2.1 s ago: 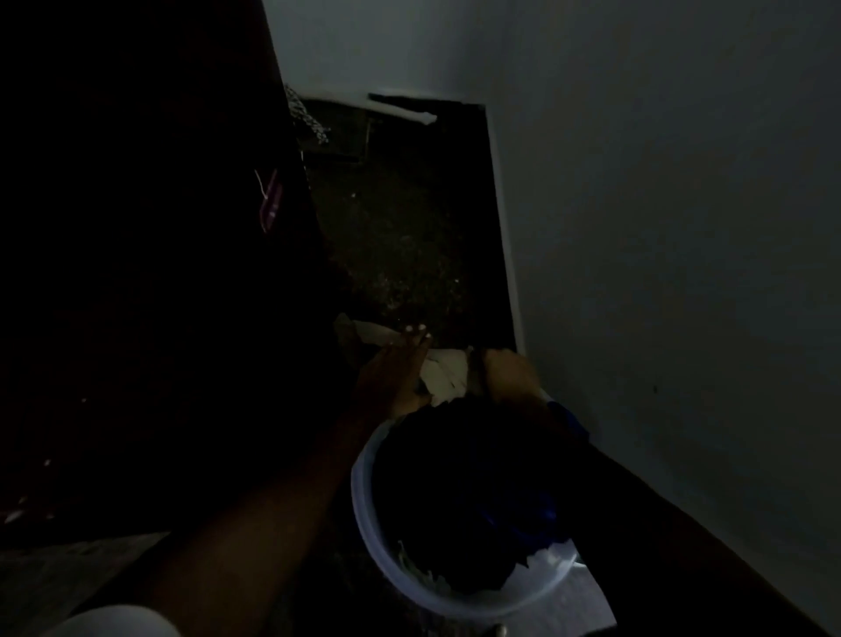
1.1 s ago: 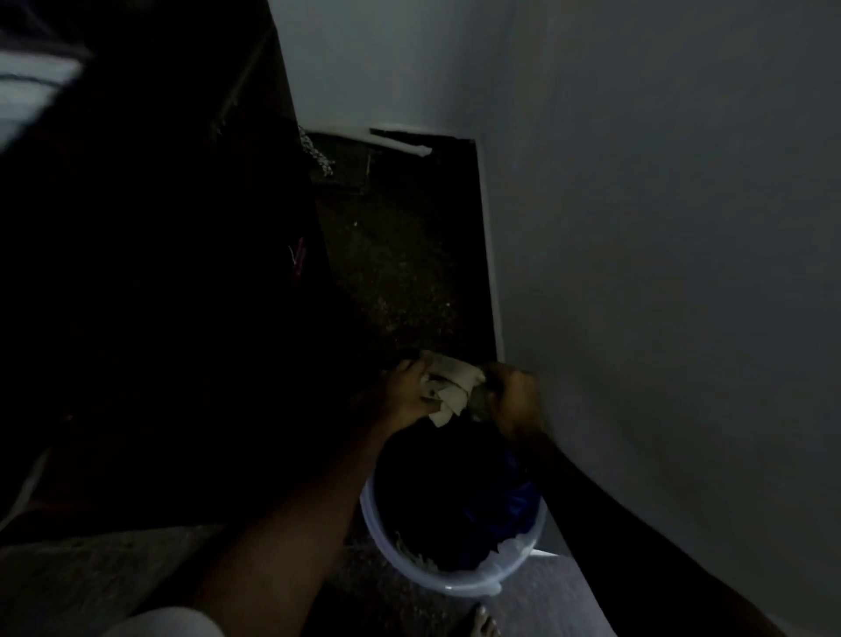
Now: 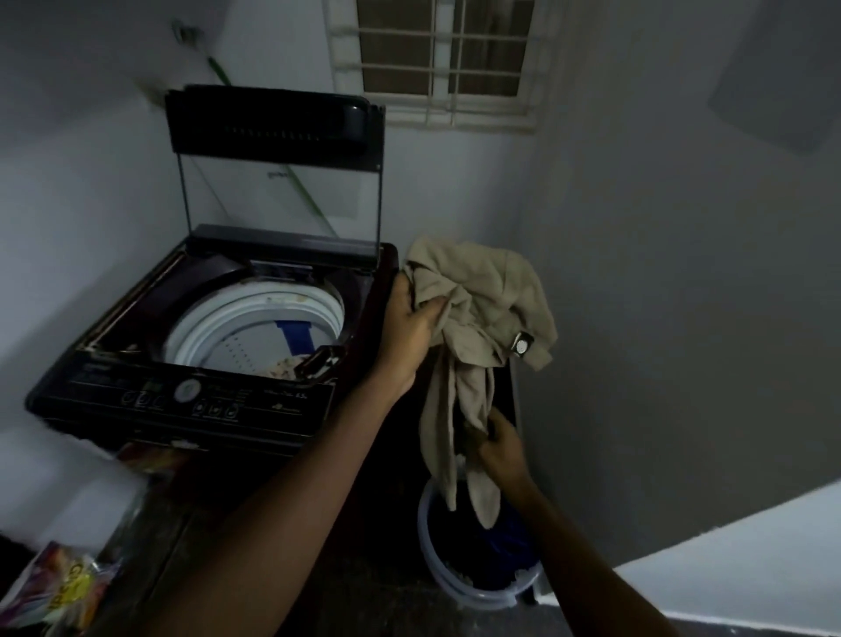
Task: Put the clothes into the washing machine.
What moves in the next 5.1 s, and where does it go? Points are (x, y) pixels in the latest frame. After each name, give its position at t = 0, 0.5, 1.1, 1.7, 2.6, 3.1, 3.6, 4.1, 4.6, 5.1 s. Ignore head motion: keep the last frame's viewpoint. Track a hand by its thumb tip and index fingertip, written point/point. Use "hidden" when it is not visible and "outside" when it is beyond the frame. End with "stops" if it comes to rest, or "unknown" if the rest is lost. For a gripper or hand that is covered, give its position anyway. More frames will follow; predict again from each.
beige garment: (473, 335) (471, 394) (413, 327) (355, 321) (300, 295) (266, 324) (266, 368) stops
left hand: (446, 296)/(436, 268) (421, 367)/(433, 330) (381, 304)/(369, 273) (318, 306)/(308, 277) (260, 264)/(268, 249) (230, 277)/(236, 262) (251, 294)/(259, 284) (332, 324)/(339, 311) (431, 398)/(437, 381) (459, 428)/(473, 413)
right hand: (469, 427)/(468, 415) (476, 335)/(468, 334) (477, 340)/(478, 333) (351, 297)/(340, 293) (285, 261)/(272, 259) (245, 274)/(244, 277) (282, 307)/(283, 308) (359, 331)/(359, 331) (464, 411)/(460, 403) (510, 450)/(507, 442)

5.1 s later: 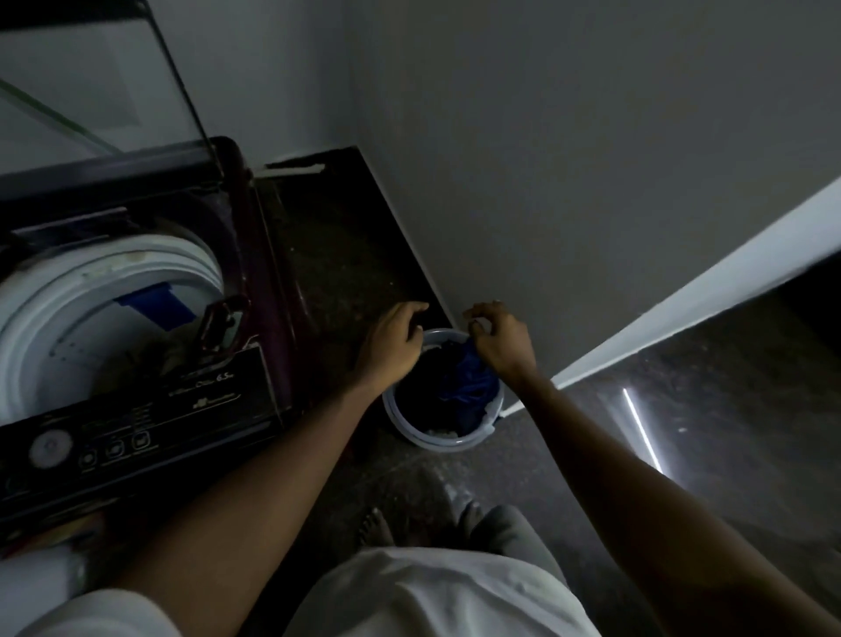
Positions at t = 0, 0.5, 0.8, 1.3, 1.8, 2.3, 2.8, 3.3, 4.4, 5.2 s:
shiny royal blue garment: (467, 381) (467, 381) (466, 373) (466, 374) (490, 336) (453, 294) (454, 237) (498, 245) (421, 181) (440, 214)
left hand: (419, 323)/(424, 302) (443, 340)/(441, 328) (455, 369)/(447, 353) (458, 383)/(439, 355) (494, 339)/(458, 294) (456, 237)/(436, 195) (460, 109)/(445, 55) (470, 201)/(438, 138) (379, 132)/(342, 115) (494, 225)/(376, 109)
right hand: (477, 321)/(469, 314) (493, 346)/(487, 341) (474, 373)/(474, 350) (477, 365)/(471, 363) (520, 293)/(499, 276) (472, 199)/(464, 179) (453, 266)/(461, 224) (525, 147)/(513, 156) (508, 217)/(492, 203) (467, 151)/(436, 124)

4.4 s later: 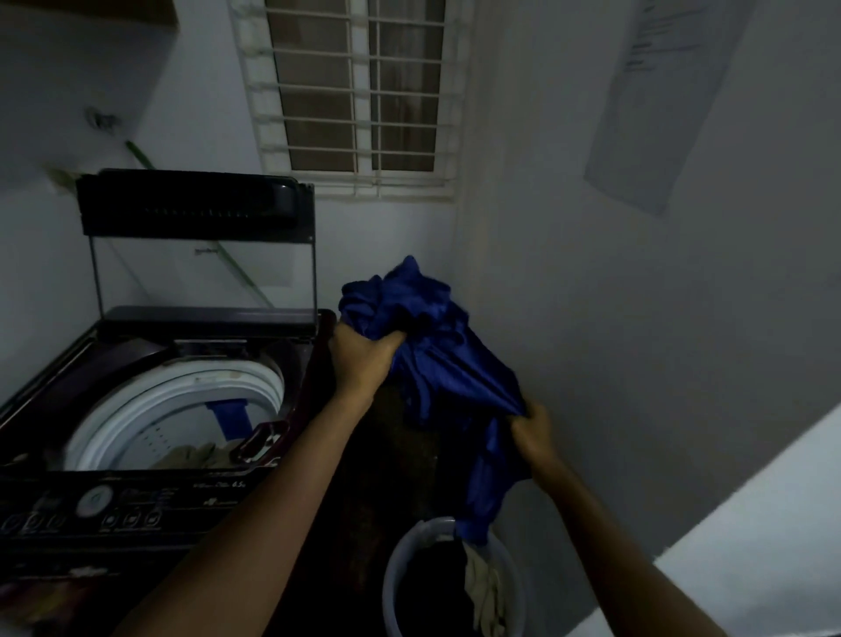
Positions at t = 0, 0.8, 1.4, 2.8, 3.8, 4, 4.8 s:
shiny royal blue garment: (444, 368) (451, 396) (437, 374) (308, 349) (188, 391) (190, 399) (190, 431)
left hand: (405, 331)/(386, 317) (473, 413)/(412, 317) (431, 338)/(393, 304) (294, 340)/(267, 308) (162, 371)/(143, 345) (157, 385)/(143, 355) (196, 388)/(204, 365)
right hand: (505, 412)/(493, 397) (465, 355)/(450, 333) (463, 387)/(474, 345) (325, 310)/(356, 299) (186, 354)/(185, 352) (182, 366)/(181, 367) (232, 379)/(234, 370)

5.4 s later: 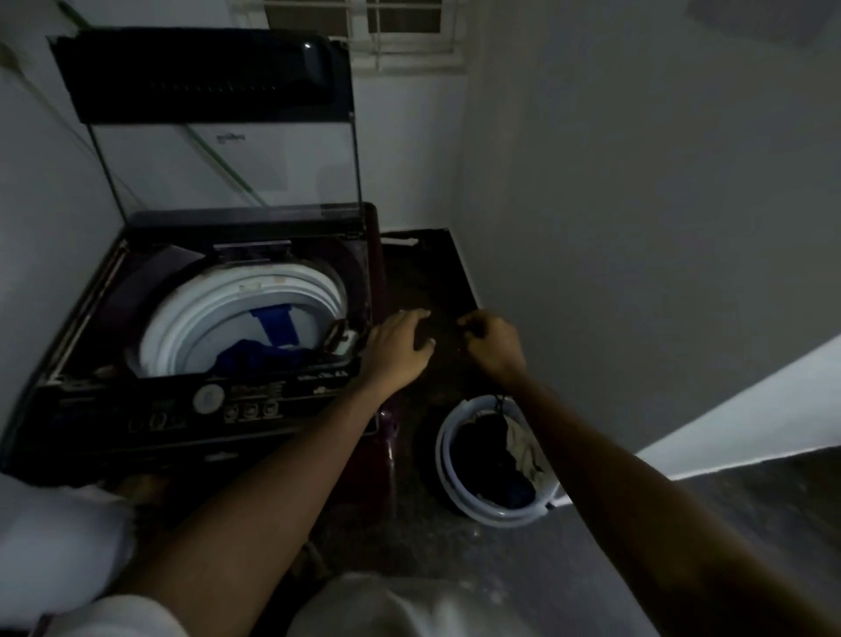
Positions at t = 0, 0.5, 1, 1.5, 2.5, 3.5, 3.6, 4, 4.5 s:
dark navy garment: (484, 462) (484, 462) (484, 462) (490, 450) (539, 428) (539, 305) (535, 294) (554, 332) (543, 282)
left hand: (433, 338)/(426, 309) (476, 370)/(468, 344) (493, 391)/(484, 369) (480, 446)/(475, 430) (530, 396)/(517, 379) (549, 240)/(564, 222) (539, 236)/(555, 213) (495, 305)/(521, 234) (540, 240)/(525, 205)
right hand: (470, 333)/(460, 322) (520, 368)/(512, 357) (535, 401)/(531, 391) (500, 462)/(506, 449) (566, 373)/(560, 369) (539, 347)/(541, 326) (532, 343)/(532, 337) (593, 286)/(578, 283) (576, 245)/(579, 210)

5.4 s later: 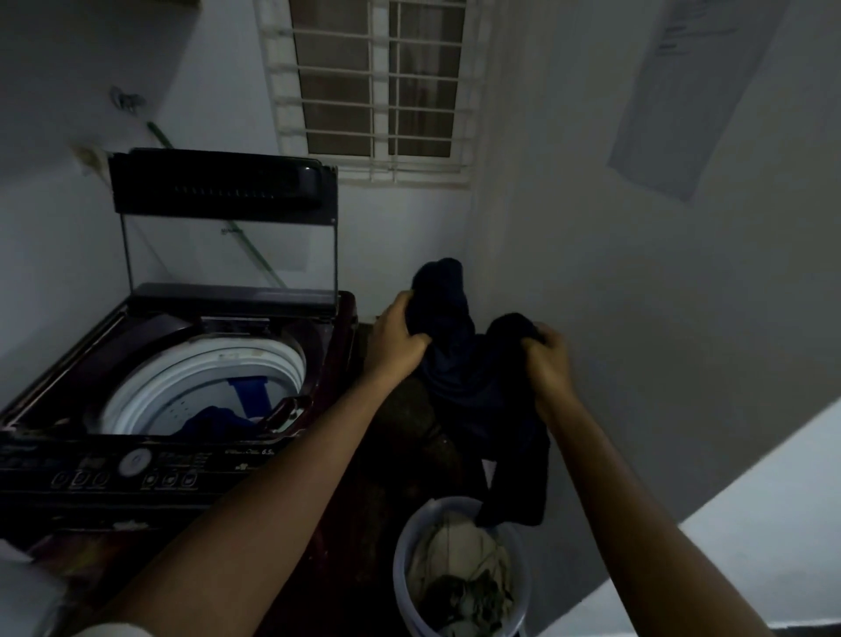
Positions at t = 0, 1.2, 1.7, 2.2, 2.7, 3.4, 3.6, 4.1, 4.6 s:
dark navy garment: (476, 381) (458, 341) (345, 294) (196, 306) (154, 334) (209, 413) stops
left hand: (425, 330)/(421, 293) (417, 309)/(393, 281) (333, 278)/(312, 246) (177, 283)/(174, 259) (133, 291)/(132, 283) (171, 332)/(180, 325) (170, 339)/(177, 332) (189, 374)/(197, 359) (301, 433)/(306, 415)
right hand: (522, 352)/(511, 343) (524, 360)/(521, 354) (378, 255)/(380, 265) (227, 275)/(238, 280) (173, 291)/(199, 307) (237, 350)/(241, 356) (235, 349)/(235, 354) (241, 373)/(242, 375) (351, 428)/(349, 426)

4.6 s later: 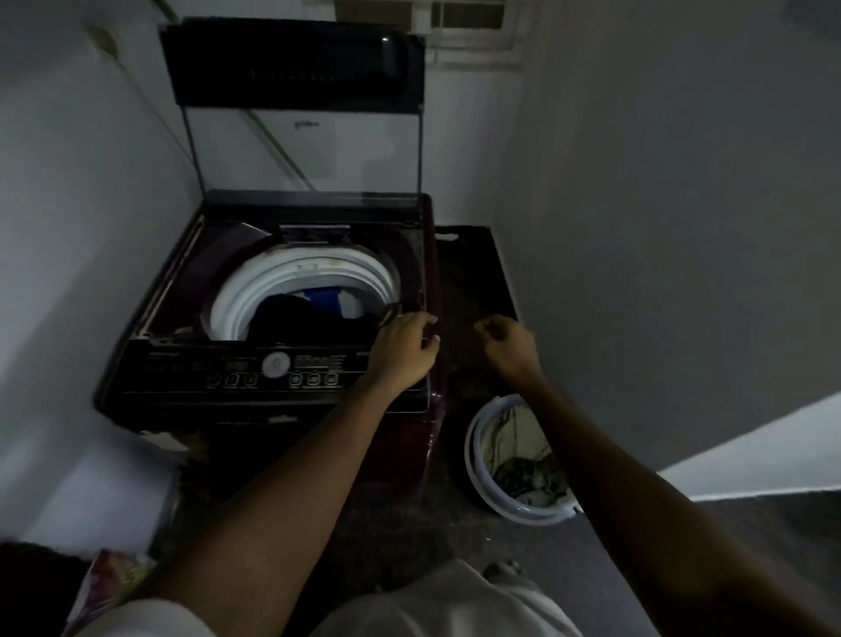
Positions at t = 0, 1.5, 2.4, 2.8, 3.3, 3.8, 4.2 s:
grey-green garment: (528, 478) (525, 476) (597, 350) (596, 311) (597, 293) (589, 260) (554, 255)
left hand: (437, 335)/(434, 318) (513, 463)/(510, 452) (602, 323)/(606, 302) (620, 270)/(637, 238) (611, 286)/(597, 255) (605, 221)/(613, 195) (563, 213)/(564, 189)
right hand: (482, 330)/(477, 328) (535, 473)/(536, 466) (634, 323)/(627, 311) (604, 360)/(604, 342) (635, 253)/(631, 249) (623, 298)/(636, 257) (586, 312)/(578, 303)

